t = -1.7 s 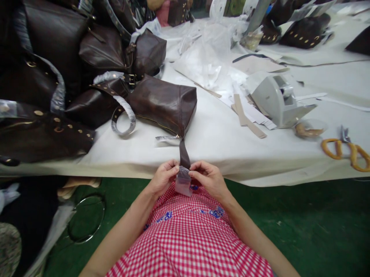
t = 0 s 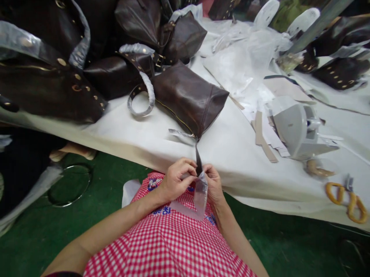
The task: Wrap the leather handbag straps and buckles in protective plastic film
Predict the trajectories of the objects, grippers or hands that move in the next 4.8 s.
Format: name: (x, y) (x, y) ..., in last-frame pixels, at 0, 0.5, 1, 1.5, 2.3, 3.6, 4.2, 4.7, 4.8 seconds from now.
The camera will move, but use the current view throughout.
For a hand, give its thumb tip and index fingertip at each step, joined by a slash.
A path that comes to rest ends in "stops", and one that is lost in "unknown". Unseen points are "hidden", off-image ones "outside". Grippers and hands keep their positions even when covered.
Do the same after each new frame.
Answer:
short clear plastic sleeve: (200, 195) (200, 197) (192, 187) (200, 196) (198, 192) (176, 183) (182, 183) (177, 184) (177, 184)
left hand: (195, 176)/(196, 179) (194, 180)/(194, 184) (193, 177)/(193, 183) (200, 182)/(198, 182) (199, 181)/(195, 180) (186, 169)/(182, 173) (192, 168)/(188, 170) (184, 170)/(182, 171) (182, 170)/(182, 170)
right hand: (201, 172)/(205, 175) (198, 174)/(203, 177) (201, 175)/(203, 174) (204, 175)/(203, 175) (204, 172)/(204, 177) (189, 170)/(189, 174) (195, 172)/(194, 176) (190, 170)/(191, 173) (190, 170)/(191, 173)

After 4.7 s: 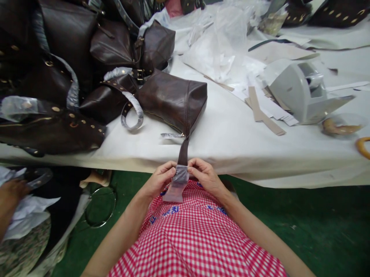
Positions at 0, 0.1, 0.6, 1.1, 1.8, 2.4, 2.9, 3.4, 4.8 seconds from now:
dark brown leather handbag with studded strap: (173, 102) (173, 102) (170, 104) (169, 105) (170, 103) (170, 102) (170, 102) (168, 101) (150, 100)
short clear plastic sleeve: (177, 184) (178, 185) (197, 188) (198, 189) (188, 182) (180, 174) (191, 166) (202, 145) (217, 135)
long clear plastic strap sleeve: (136, 110) (136, 110) (136, 110) (136, 110) (136, 110) (136, 110) (136, 110) (136, 110) (169, 154)
left hand: (179, 170)/(181, 171) (178, 170)/(181, 170) (185, 174)/(184, 176) (183, 176)/(184, 180) (186, 169)/(183, 168) (185, 170)/(186, 166) (193, 173)/(195, 166) (202, 164)/(207, 163) (150, 152)/(157, 156)
right hand: (187, 168)/(190, 171) (187, 168)/(190, 170) (186, 170)/(190, 169) (185, 172)/(189, 170) (194, 168)/(197, 169) (193, 153)/(189, 156) (196, 134)/(195, 137) (191, 129)/(196, 119) (325, 181)/(290, 167)

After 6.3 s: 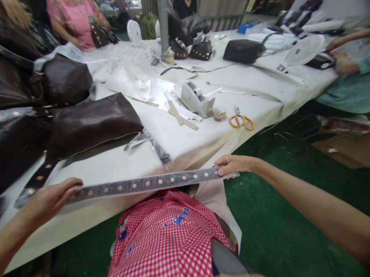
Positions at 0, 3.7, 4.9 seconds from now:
dark brown leather handbag with studded strap: (92, 128) (75, 141) (71, 147)
long clear plastic strap sleeve: (147, 183) (101, 233) (96, 243)
yellow-handled scissors: (240, 121) (153, 142) (107, 174)
right hand: (217, 175)/(221, 174) (123, 165)/(119, 163) (95, 191)/(90, 189)

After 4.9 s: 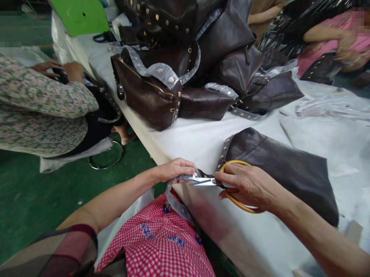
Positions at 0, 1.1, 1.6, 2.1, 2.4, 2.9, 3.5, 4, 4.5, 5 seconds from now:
dark brown leather handbag with studded strap: (280, 171) (290, 178) (270, 160) (288, 177) (290, 177) (285, 172) (293, 175) (292, 184) (295, 184) (295, 184)
long clear plastic strap sleeve: (176, 204) (185, 212) (199, 207) (204, 218) (211, 215) (217, 225) (228, 222) (241, 249) (249, 255) (228, 243)
yellow-handled scissors: (227, 183) (246, 220) outside hidden hidden hidden outside stops
left hand: (198, 173)/(197, 177) (201, 170)/(194, 173) (203, 182)/(204, 177) (208, 184)/(211, 187) (215, 183)/(221, 186) (230, 178)/(227, 181) (234, 178)/(241, 191) (247, 205)/(252, 201) (263, 226)/(260, 228) (242, 225)/(243, 235)
right hand: (219, 190)/(218, 183) (242, 233)/(246, 219) unknown

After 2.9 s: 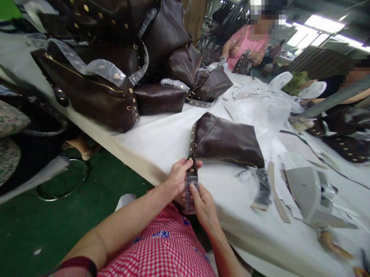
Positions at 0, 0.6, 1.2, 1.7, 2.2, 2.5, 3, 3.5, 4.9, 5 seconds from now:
dark brown leather handbag with studded strap: (225, 142) (230, 142) (231, 149) (233, 148) (233, 148) (233, 147) (232, 149) (239, 148) (251, 139) (255, 141)
long clear plastic strap sleeve: (191, 200) (198, 194) (211, 210) (216, 212) (201, 211) (205, 208) (206, 206) (209, 197) (242, 200) (247, 206)
left hand: (193, 158)/(191, 162) (196, 158)/(203, 166) (209, 175)/(212, 171) (221, 185)/(219, 188) (208, 191)/(211, 199) (206, 187)/(213, 191) (205, 186)/(212, 187) (204, 172)/(213, 176) (236, 191)/(241, 177) (248, 223)/(250, 209)
right hand: (190, 185)/(186, 191) (198, 173)/(195, 178) (211, 192)/(208, 199) (216, 181)/(215, 191) (213, 168)/(215, 187) (213, 172)/(215, 187) (212, 180)/(217, 191) (212, 194)/(208, 198) (257, 219)/(248, 220) (257, 222)/(247, 220)

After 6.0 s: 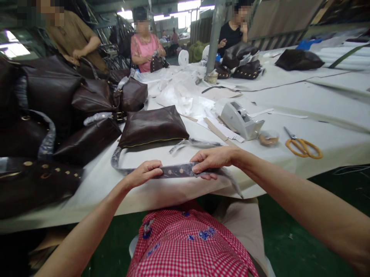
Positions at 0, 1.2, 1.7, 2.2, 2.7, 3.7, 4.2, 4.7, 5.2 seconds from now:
dark brown leather handbag with studded strap: (153, 128) (149, 131) (154, 132) (150, 131) (153, 128) (152, 129) (144, 132) (141, 139) (147, 136)
long clear plastic strap sleeve: (175, 171) (194, 169) (193, 174) (192, 180) (176, 175) (159, 177) (132, 188) (131, 213) (151, 214)
left hand: (165, 172)/(157, 178) (137, 178)/(134, 180) (121, 157)/(123, 158) (123, 148)/(130, 140) (159, 176)/(151, 182) (139, 176)/(129, 181) (173, 164)/(179, 156) (179, 185)/(182, 171) (220, 236)/(212, 223)
right hand: (191, 177)/(198, 177) (220, 170)/(228, 178) unknown

